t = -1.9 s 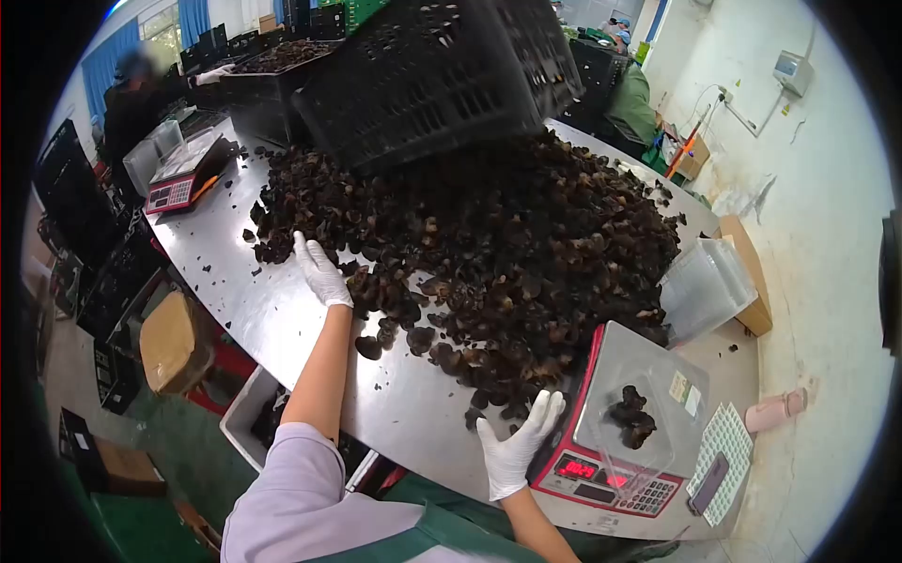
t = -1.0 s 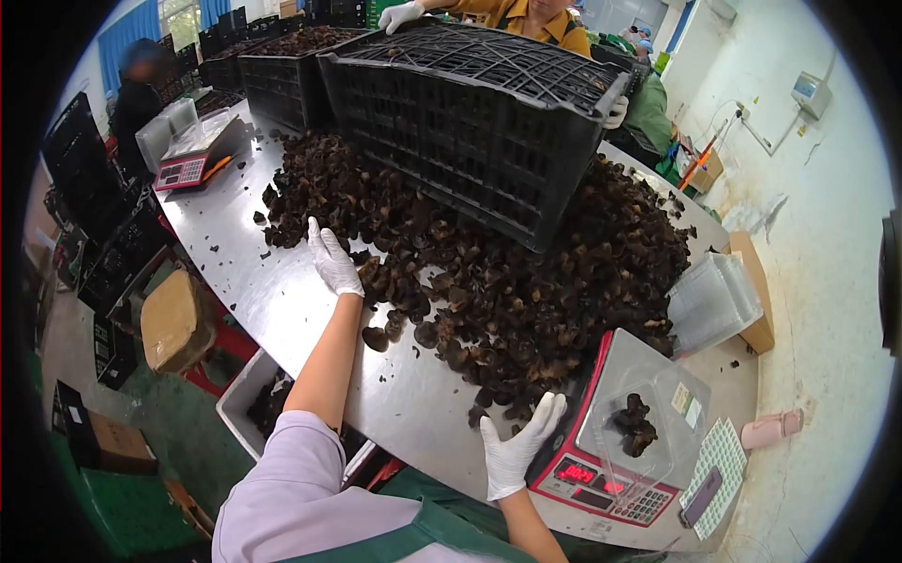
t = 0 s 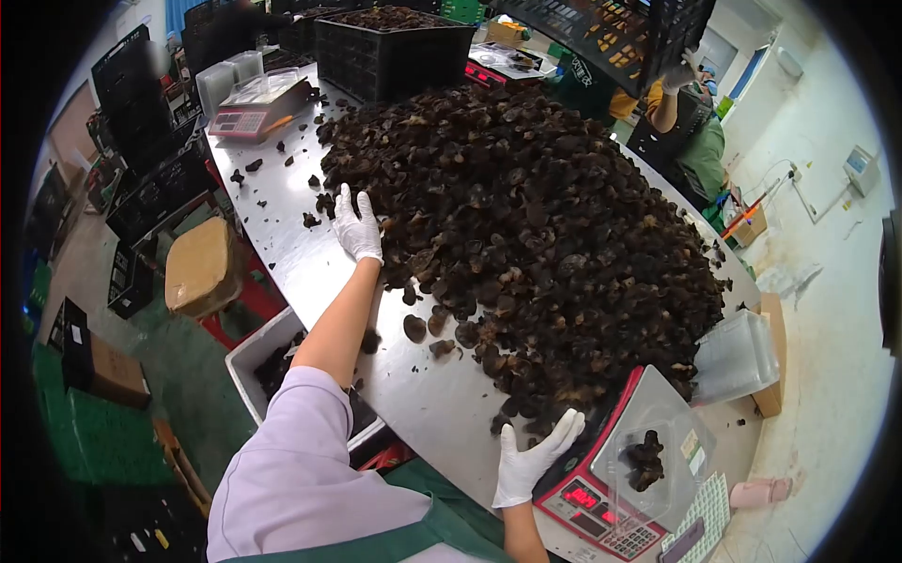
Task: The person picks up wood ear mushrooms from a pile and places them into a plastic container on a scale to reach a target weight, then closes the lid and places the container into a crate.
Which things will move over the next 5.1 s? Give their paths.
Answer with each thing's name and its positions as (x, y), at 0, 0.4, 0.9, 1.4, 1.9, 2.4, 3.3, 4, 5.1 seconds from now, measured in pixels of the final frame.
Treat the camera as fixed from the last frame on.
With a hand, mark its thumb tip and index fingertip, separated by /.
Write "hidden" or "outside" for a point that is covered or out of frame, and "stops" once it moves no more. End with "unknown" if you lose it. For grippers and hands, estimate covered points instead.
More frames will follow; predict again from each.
clear plastic clamshell container: (648, 460) (648, 460) (648, 460) (648, 460) (648, 460) (671, 460) stops
left hand: (363, 191)/(344, 184) (360, 193)/(341, 189) (420, 251)/(414, 248) (418, 256)/(412, 250) (420, 242)/(413, 246) (273, 340)/(268, 326) (512, 379)/(530, 367) (475, 404)/(498, 387) (527, 427)/(537, 414)
right hand: (502, 428)/(572, 413) (503, 429)/(569, 413) (495, 439)/(540, 417) (587, 542)/(613, 531) (636, 518)/(641, 511) (648, 521)/(677, 502) (583, 513)/(595, 502) (507, 444)/(509, 432) (565, 475)/(583, 448)

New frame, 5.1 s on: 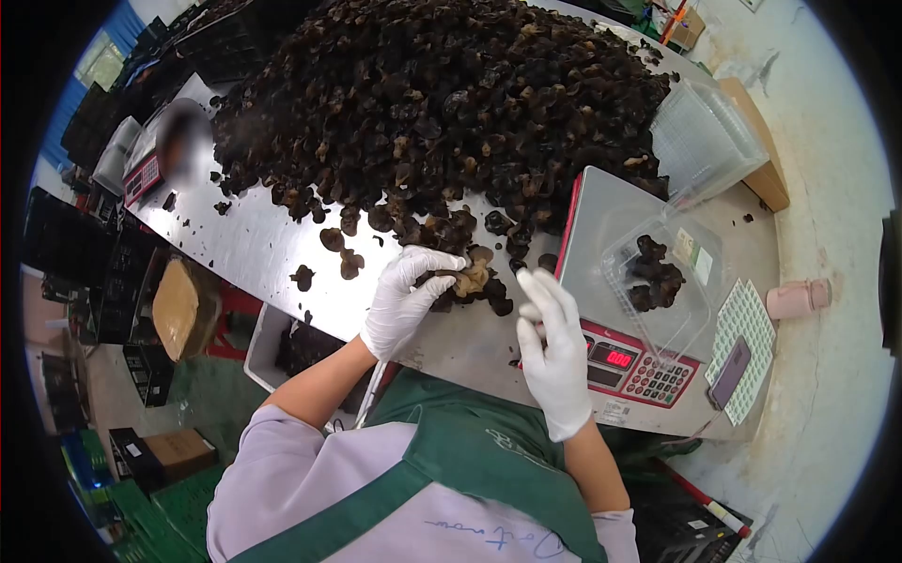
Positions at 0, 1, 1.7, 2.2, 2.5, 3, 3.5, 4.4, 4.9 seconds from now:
large pale tan wood ear mushroom: (474, 273) (469, 299) (427, 295) (304, 284) (265, 307) hidden hidden hidden hidden
left hand: (453, 283)/(457, 265) (459, 276)/(473, 279) (425, 279)/(438, 278) (297, 270)/(310, 268) (256, 294)/(266, 288) (288, 306)/(286, 297) (443, 291)/(440, 259) (425, 296)/(426, 263) (427, 288)/(418, 271)
right hand: (517, 324)/(520, 284) (472, 317)/(472, 294) (467, 325)/(477, 284) (459, 341)/(456, 310) (467, 347)/(463, 317) (493, 356)/(492, 331) (491, 353)/(486, 336) (462, 314)/(456, 298) (455, 295)/(451, 281)

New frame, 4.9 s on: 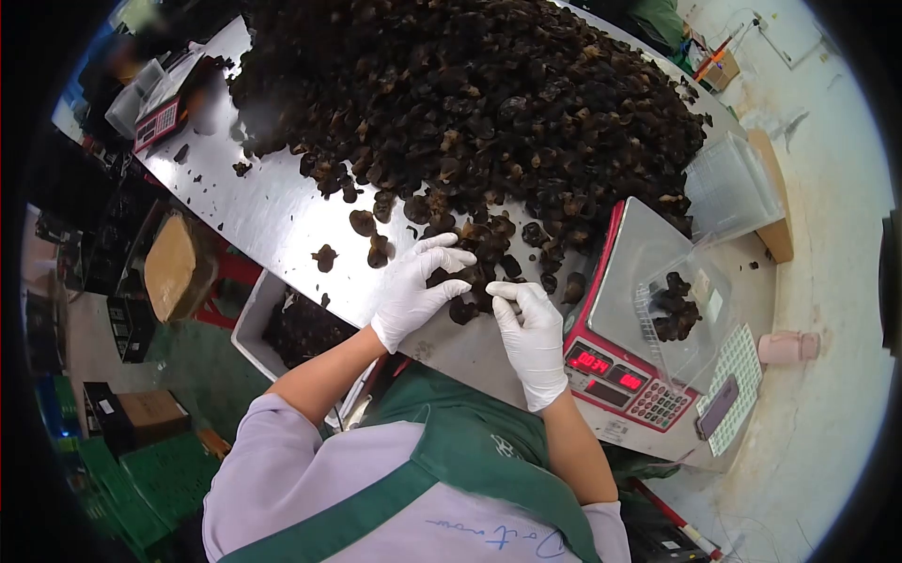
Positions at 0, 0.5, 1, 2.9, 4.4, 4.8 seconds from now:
left hand: (465, 290)/(458, 272) (236, 171)/(229, 173) (246, 144)/(239, 150) (206, 156)/(203, 162) (206, 159)/(207, 170) (205, 159)/(206, 171)
right hand: (496, 302)/(494, 288) (474, 298)/(468, 283) (398, 303)/(390, 268) (383, 305)/(370, 259) unknown

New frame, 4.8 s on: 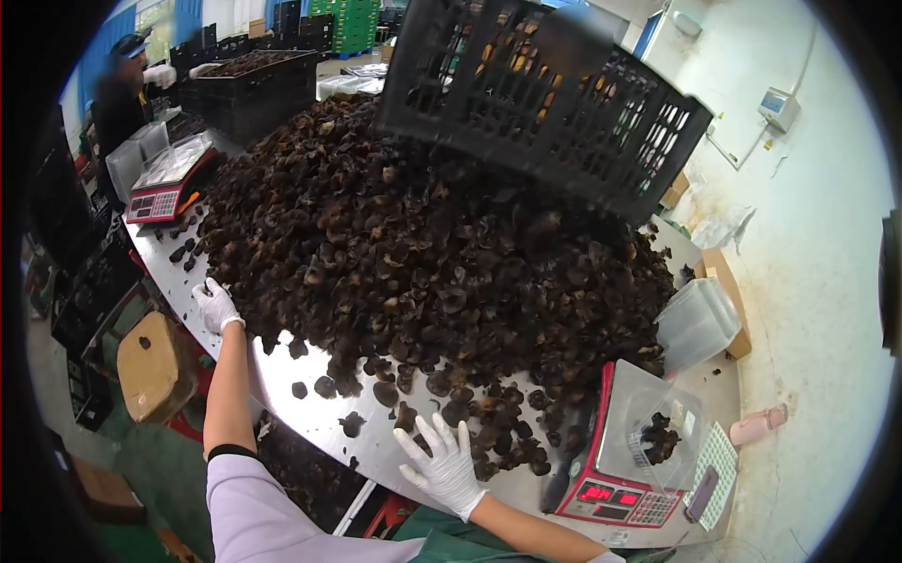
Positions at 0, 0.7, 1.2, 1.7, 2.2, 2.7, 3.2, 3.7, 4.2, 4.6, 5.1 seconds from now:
small dark wood ear mushroom: hidden hidden hidden (352, 404) (525, 497) (508, 519) hidden hidden hidden hidden hidden
small bunch of dark wood ear mushrooms: hidden hidden hidden hidden (542, 464) (542, 464) (498, 447) (516, 458) (664, 449) stops
handful of dark wood ear mushrooms: hidden hidden hidden hidden hidden hidden hidden hidden (532, 463) (532, 463) (501, 473)
left hand: (208, 277)/(206, 289) (208, 278)/(207, 290) (201, 274)/(202, 288) (353, 400)/(350, 396) (519, 496)/(522, 484) (509, 513)/(513, 511) (425, 452)/(427, 427) (420, 444)/(424, 434) (507, 484)/(524, 454) (503, 472)/(528, 446) (498, 472)/(502, 466)
right hand: (402, 467)/(396, 433) (402, 466)/(397, 433) (403, 466)/(397, 434) (414, 472)/(407, 444) (542, 501)/(545, 491) (518, 514)/(523, 513) (494, 457)/(499, 435) (530, 466)/(529, 447) (676, 465)/(689, 437) (652, 494)/(664, 480) (582, 493)/(583, 483)

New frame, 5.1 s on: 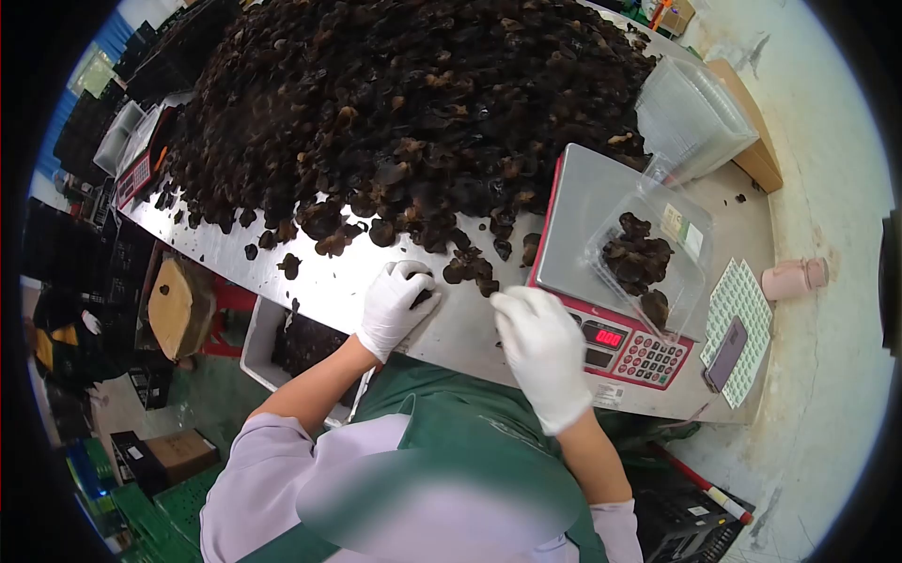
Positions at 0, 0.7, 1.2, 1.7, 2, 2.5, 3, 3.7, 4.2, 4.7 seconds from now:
handful of dark wood ear mushrooms: (421, 291) (436, 266) (435, 273) (460, 263) (498, 231) (665, 287) (638, 261) hidden hidden hidden
left hand: (431, 294)/(430, 286) (447, 276)/(446, 248) (442, 286)/(443, 273) (454, 272)/(462, 253) (494, 238)/(508, 223) (654, 297)/(694, 262) (443, 250)/(448, 214) (364, 221)/(363, 204) (363, 200)/(355, 181) (279, 291)/(279, 281)
right hand: (505, 315)/(502, 299) (498, 250)/(493, 251) (358, 319)/(360, 294) (492, 303)/(493, 293) (660, 311)/(691, 273) (670, 320)/(706, 292) (472, 305)/(473, 266) (473, 218)/(466, 209) (468, 247)/(466, 238) (437, 271)/(436, 258)

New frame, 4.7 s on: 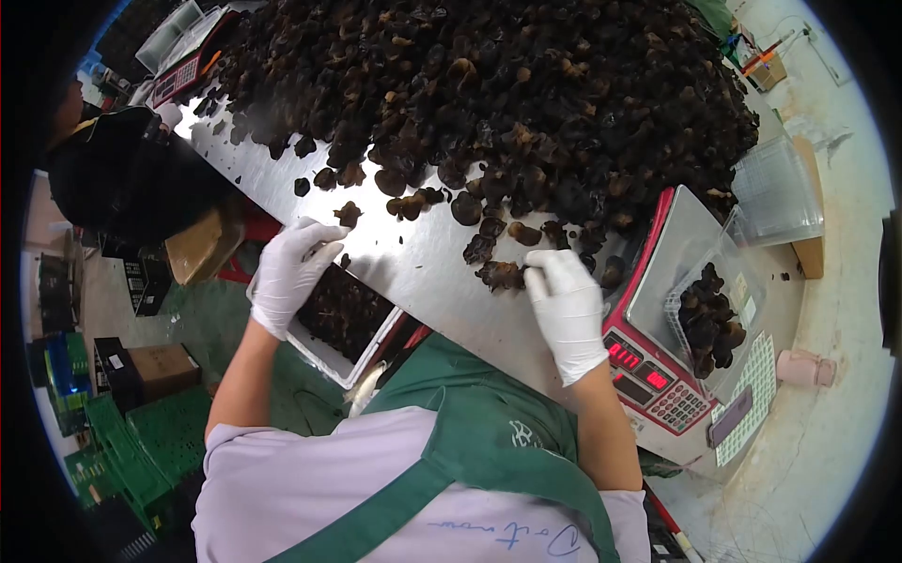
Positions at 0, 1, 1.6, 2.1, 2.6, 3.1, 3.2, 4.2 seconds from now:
clump of dark wood ear mushrooms: hidden (566, 296) (553, 281) (526, 266) (581, 332) (746, 363) (742, 357) (727, 341)
few dark wood ear mushrooms: (499, 276) (499, 276) (499, 276) (499, 276) (492, 266) (574, 269) (572, 275) (784, 366)
left hand: (336, 247)/(339, 234) (489, 168)/(484, 166) (490, 206)/(495, 196) (484, 211)/(496, 178) (499, 303)/(500, 233) (537, 282)/(559, 244) (532, 287)/(551, 255) (710, 318)/(742, 286)
right hand: (529, 273)/(532, 260) (579, 280)/(571, 270) (553, 288)/(561, 269) (525, 269)/(529, 255) (573, 324)/(582, 304) (747, 361)/(763, 346) (746, 354)/(761, 339) (727, 402)/(738, 394)

